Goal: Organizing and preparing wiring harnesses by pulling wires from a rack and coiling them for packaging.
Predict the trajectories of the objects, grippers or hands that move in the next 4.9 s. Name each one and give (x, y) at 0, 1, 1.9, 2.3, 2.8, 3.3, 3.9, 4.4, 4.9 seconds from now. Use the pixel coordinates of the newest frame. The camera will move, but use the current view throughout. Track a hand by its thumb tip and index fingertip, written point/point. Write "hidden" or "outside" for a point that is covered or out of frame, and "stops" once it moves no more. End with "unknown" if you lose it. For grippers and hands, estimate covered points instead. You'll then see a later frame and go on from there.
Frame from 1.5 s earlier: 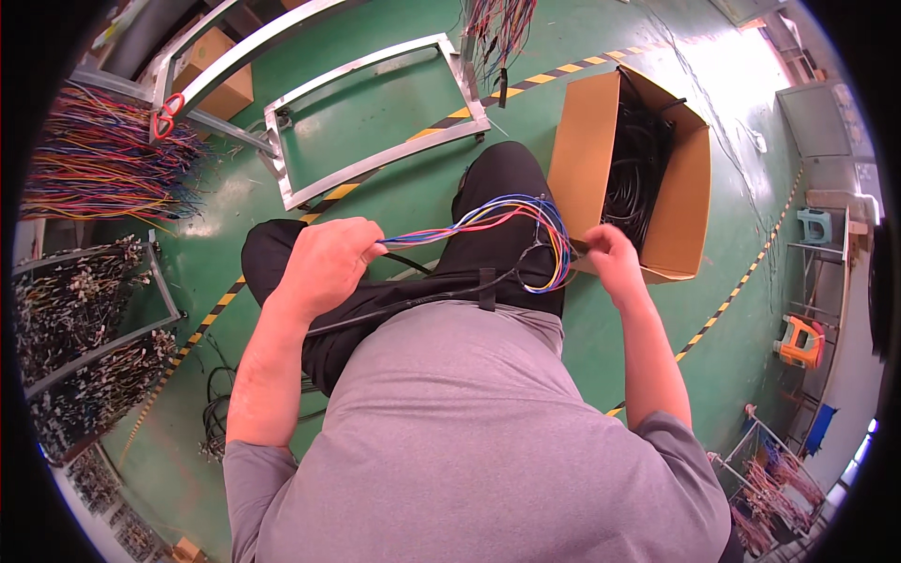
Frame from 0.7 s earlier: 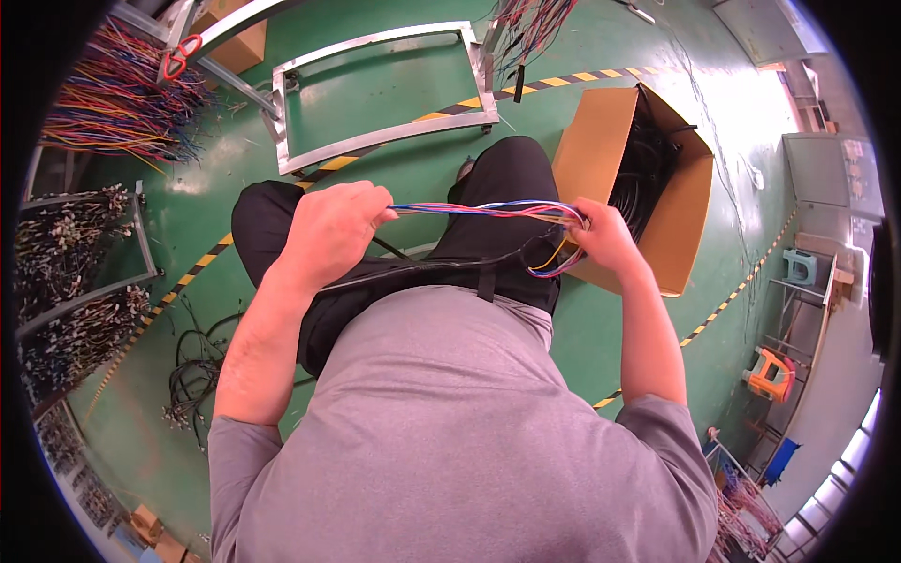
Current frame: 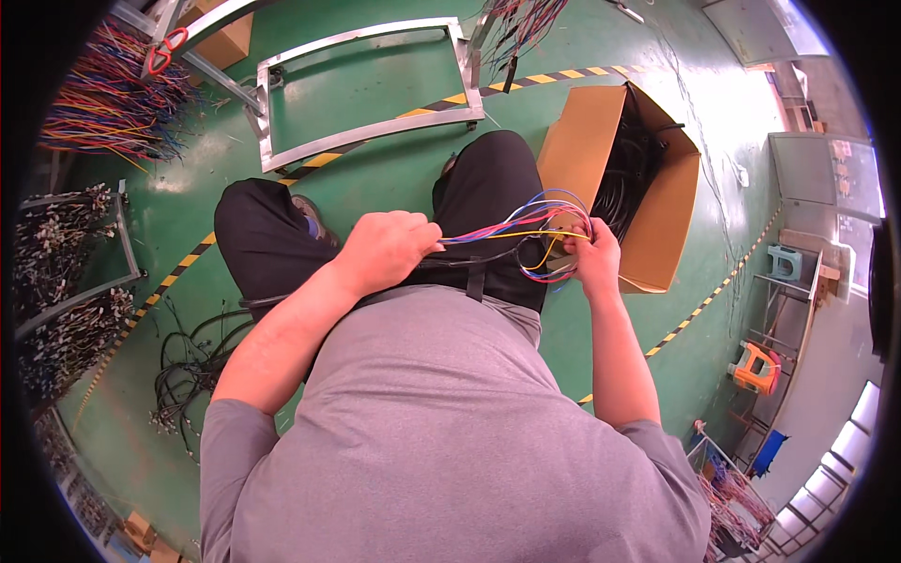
black-sleeved multicolored wiring harness: (493, 231) (462, 229) (429, 250) (432, 237) (428, 239) (433, 227) (425, 219) (445, 215) (439, 247)
left hand: (437, 248)/(424, 241) (405, 234)/(393, 226) (412, 260)/(410, 243) (414, 251)/(407, 234) (397, 249)/(390, 233) (410, 246)/(400, 228) (412, 231)/(402, 215) (422, 226)/(413, 211) (426, 228)/(416, 212)
right hand: (574, 225)/(572, 229) (533, 225)/(528, 181) (454, 256)/(453, 269) (451, 245)/(458, 248) (460, 247)/(471, 248) (463, 232)/(472, 233) (446, 221)/(451, 224) (460, 226)/(466, 234) (445, 207)/(446, 235)

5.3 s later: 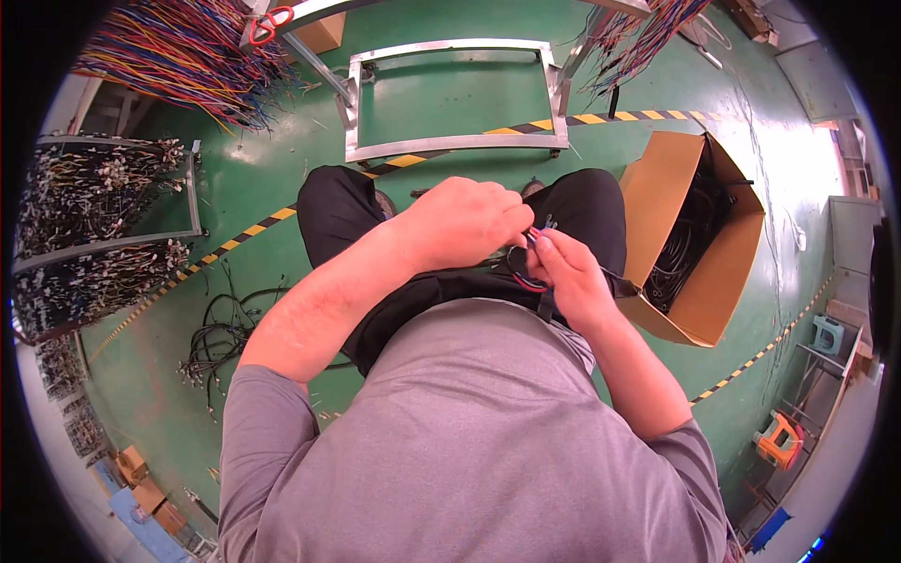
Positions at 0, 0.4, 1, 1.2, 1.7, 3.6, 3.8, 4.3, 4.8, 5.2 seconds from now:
black-sleeved multicolored wiring harness: (531, 239) (497, 209) (505, 203) (556, 170) (703, 262) (637, 269) (688, 289) (655, 177) (771, 294) (807, 361)
left hand: (516, 238)/(509, 223) (473, 197)/(470, 183) (485, 127)/(505, 126) (543, 198)/(563, 194) (546, 325)/(559, 309) (438, 218)/(436, 169) (579, 316)/(613, 261) (521, 193)/(492, 219) (461, 269)/(489, 250) (849, 232)/(846, 151)
right hand: (538, 239)/(530, 261) (528, 235)/(523, 259) (535, 290)/(530, 301) (607, 249)/(550, 225) (776, 168)/(766, 158) unknown

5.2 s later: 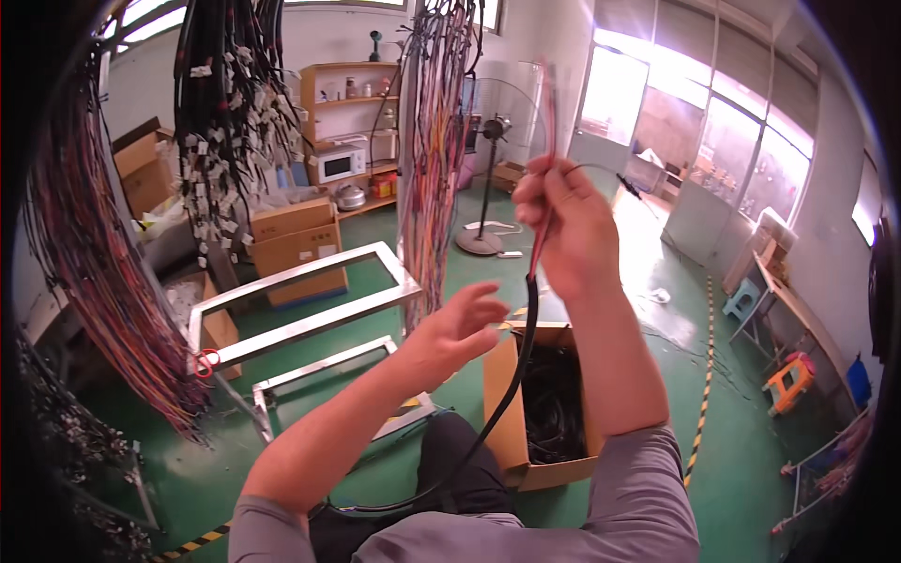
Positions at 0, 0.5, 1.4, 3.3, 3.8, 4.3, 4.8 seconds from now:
black-sleeved multicolored wiring harness: (503, 405) (465, 423) (445, 419) (466, 427) (451, 413) (467, 437) (457, 444)
left hand: (498, 337)/(496, 293) (438, 299)/(459, 319) (450, 325)/(461, 346) (524, 322)/(513, 348) (491, 345)/(490, 368) (513, 347)/(510, 373) (464, 369)/(484, 383)
right hand: (556, 167)/(534, 164) (500, 234)/(488, 203) (478, 219)/(472, 210) (580, 169)/(572, 170) (586, 172)/(570, 168) (621, 153)/(611, 148) (540, 241)/(549, 262)

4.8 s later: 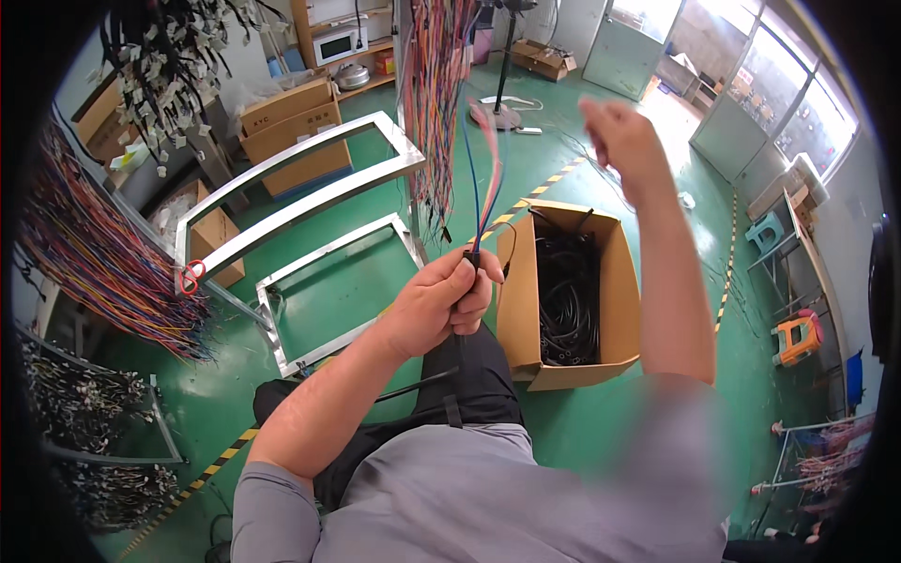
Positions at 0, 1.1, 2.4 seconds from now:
black-sleeved multicolored wiring harness: (458, 359) (456, 349) (438, 326)
left hand: (470, 259)/(495, 278) (512, 228)/(525, 259) (425, 359)/(430, 368)
right hand: (576, 101)/(586, 130) (584, 130)/(573, 117) (675, 233)/(672, 240)

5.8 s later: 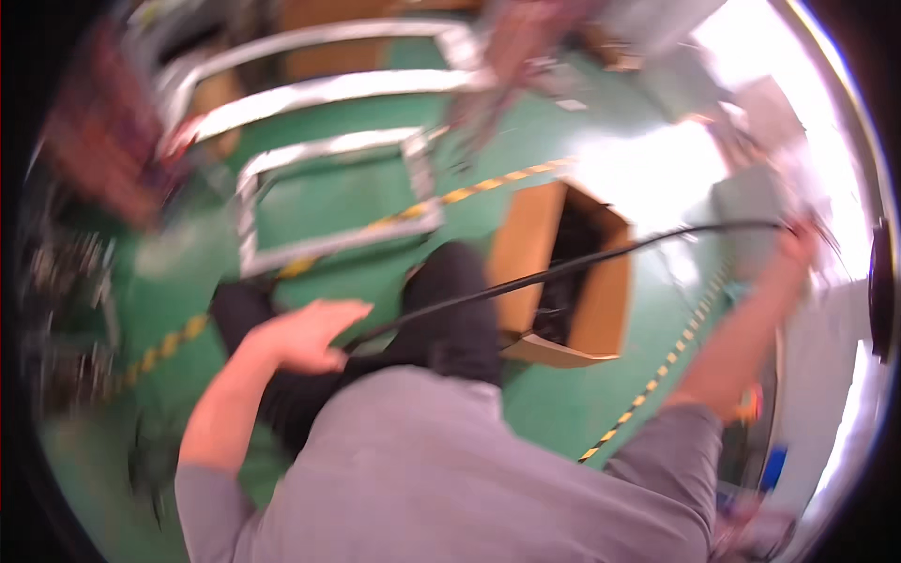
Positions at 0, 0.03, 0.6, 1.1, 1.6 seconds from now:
black-sleeved multicolored wiring harness: (542, 276) (558, 266) (599, 293) (590, 266) (570, 274)
left hand: (332, 363)/(351, 321) (345, 360)/(374, 306) (711, 201)/(720, 137) (726, 82)/(719, 119) (707, 87)/(696, 123)
right hand: (815, 183)/(814, 174) (779, 171)/(777, 163) (819, 112)/(798, 81) unknown

